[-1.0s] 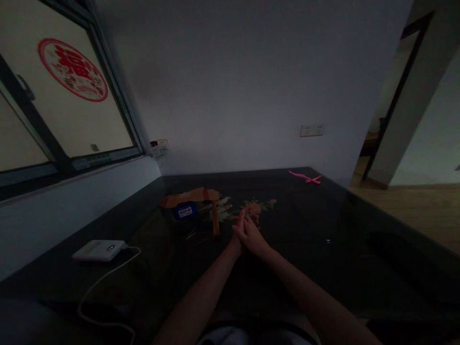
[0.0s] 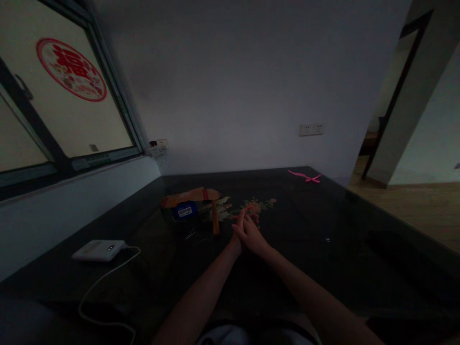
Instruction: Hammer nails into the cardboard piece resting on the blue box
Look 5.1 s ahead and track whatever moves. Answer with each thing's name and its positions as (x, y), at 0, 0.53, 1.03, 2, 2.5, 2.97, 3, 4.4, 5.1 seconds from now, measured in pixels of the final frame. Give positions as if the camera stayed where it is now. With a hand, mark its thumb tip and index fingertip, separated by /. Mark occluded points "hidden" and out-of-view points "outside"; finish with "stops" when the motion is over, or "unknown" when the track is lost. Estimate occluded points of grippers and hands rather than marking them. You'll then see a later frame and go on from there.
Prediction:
wooden-handled hammer: (215, 215) (215, 215) (215, 213) (215, 210) (216, 208) (254, 214) (258, 214) (299, 230) (299, 230)
brown cardboard piece with red stripes: (190, 197) (190, 197) (190, 197) (192, 194) hidden hidden hidden (242, 214) (243, 211)
blue box with white label: (185, 212) (185, 212) (185, 212) (186, 211) hidden hidden hidden (243, 231) (244, 230)
left hand: (245, 209)/(251, 205) (245, 210)/(243, 205) (226, 201)/(218, 191) (188, 196)/(185, 194) unknown
right hand: (233, 226)/(231, 219) (234, 226)/(230, 217) (233, 226)/(234, 208) (214, 228)/(215, 222) (214, 221)/(216, 217) (258, 227)/(255, 222) (262, 228)/(258, 222) (252, 238)/(242, 205) (256, 234)/(240, 201)

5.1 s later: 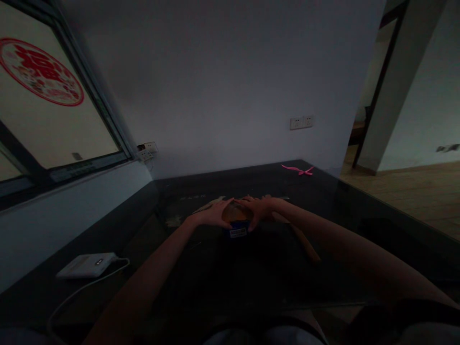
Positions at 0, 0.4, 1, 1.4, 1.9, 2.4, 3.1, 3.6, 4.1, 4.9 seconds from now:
brown cardboard piece with red stripes: (237, 211) (240, 211) (240, 211) (246, 209) (252, 210) stops
left hand: (231, 229)/(235, 199) (234, 230)/(238, 197) (227, 210)/(226, 195) (197, 227)/(197, 221) (203, 249)/(207, 234) (224, 275)/(235, 255) (262, 265)/(269, 252) (249, 249)/(256, 244) (244, 263)/(248, 259) (244, 254)/(245, 252)
right hand: (252, 233)/(234, 200) (255, 227)/(239, 200) (255, 228)/(237, 200) (248, 220)/(239, 197) (258, 254)/(256, 257) (260, 249)/(258, 252) (264, 238)/(261, 241) (266, 240)/(260, 240) (263, 248)/(258, 247) (262, 249)/(256, 249)

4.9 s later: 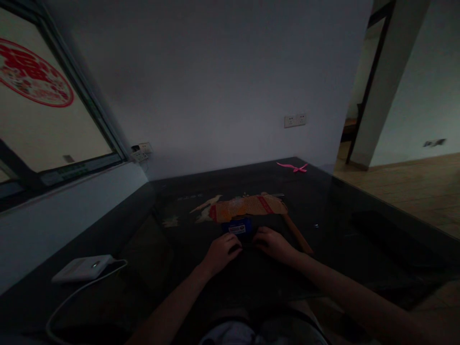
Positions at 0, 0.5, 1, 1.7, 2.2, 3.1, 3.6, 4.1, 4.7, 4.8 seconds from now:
left hand: (240, 250)/(241, 248) (230, 243)/(230, 248) (227, 240)/(225, 249) (228, 242)/(227, 250) (230, 248)/(233, 246) (234, 254)/(234, 253) (232, 250)/(232, 248) (227, 247)/(228, 246) (226, 244)/(231, 239) (228, 246)/(234, 241)
right hand: (258, 245)/(252, 245) (262, 239)/(262, 237) (266, 240)/(270, 244) (266, 240)/(269, 245) (266, 240)/(269, 245) (266, 239)/(269, 246) (266, 240)/(270, 245) (269, 233)/(273, 239) (286, 223)/(289, 218) (286, 224)/(290, 221)

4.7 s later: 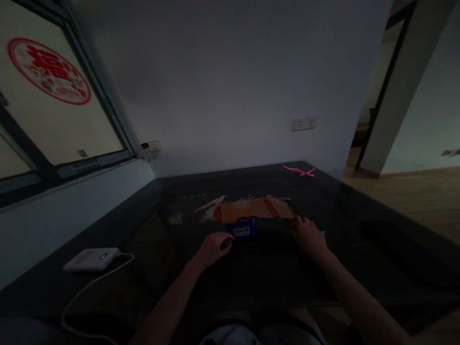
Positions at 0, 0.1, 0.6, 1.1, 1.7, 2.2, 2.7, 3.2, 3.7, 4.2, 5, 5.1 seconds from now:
wooden-handled hammer: (295, 222) (295, 223) (294, 222) (296, 222) (297, 222) (297, 221) (296, 222) (296, 221) (296, 222) (296, 222) (300, 198) (299, 200)
small metal nail: (232, 241) (236, 243) (216, 199) (223, 200) (223, 202) (223, 203) (224, 203) (227, 203) stops
left hand: (229, 245)/(235, 240) (232, 247)/(238, 242) (217, 203)/(215, 196) (221, 199)/(220, 198) (222, 201)/(222, 199) (223, 202)/(224, 201) (223, 201)/(223, 200) (226, 203)/(226, 201) stops
right hand: (292, 228)/(294, 223) (292, 228)/(296, 226) (290, 231)/(295, 228) (290, 231)/(295, 226) (295, 229)/(297, 226) (292, 230)/(295, 226) (290, 230)/(295, 227) (291, 231)/(295, 225) (288, 231)/(295, 226) (294, 229)/(297, 227) (301, 206)/(296, 203) (297, 207)/(291, 200)

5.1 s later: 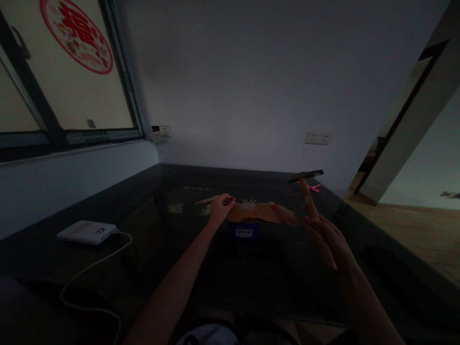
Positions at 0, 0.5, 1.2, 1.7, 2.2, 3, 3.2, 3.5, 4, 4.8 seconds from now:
wooden-handled hammer: (313, 212) (271, 206) (262, 211) (263, 212) (265, 213) (266, 213) (262, 218) stops
right hand: (308, 219)/(302, 211) (269, 221)/(264, 207) (261, 222)/(253, 212) (260, 223)/(253, 215) (261, 225)/(255, 212) (262, 226)/(256, 214) (260, 229)/(253, 217) stops

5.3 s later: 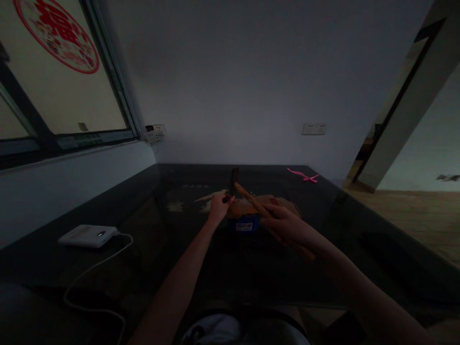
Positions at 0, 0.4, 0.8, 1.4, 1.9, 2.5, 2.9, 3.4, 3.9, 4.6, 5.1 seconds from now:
wooden-handled hammer: (262, 211) (269, 204) (276, 207) (278, 209) (278, 209) (279, 210) (280, 210) (277, 211) (276, 210) (271, 199) (270, 201)
small metal nail: hidden hidden hidden hidden hidden (254, 250) (254, 245) (236, 190) (237, 196) stops
left hand: (234, 197)/(235, 199) (234, 198)/(235, 197) (229, 196)/(232, 190) (244, 244)/(250, 243) (244, 253)/(248, 253) (252, 253)/(252, 252) (250, 243)/(253, 244) (236, 187)/(235, 186) (238, 195)/(236, 193) (237, 198)/(237, 196) (236, 199)/(236, 196)
right hand: (260, 221)/(253, 212) (266, 217)/(260, 205) (276, 216)/(269, 205) (276, 217)/(271, 206) (274, 216)/(271, 206) (276, 216)/(272, 206) (276, 216)/(273, 205) (273, 217)/(270, 208) (272, 218)/(269, 209) (266, 211)/(262, 203) (268, 214)/(259, 205)

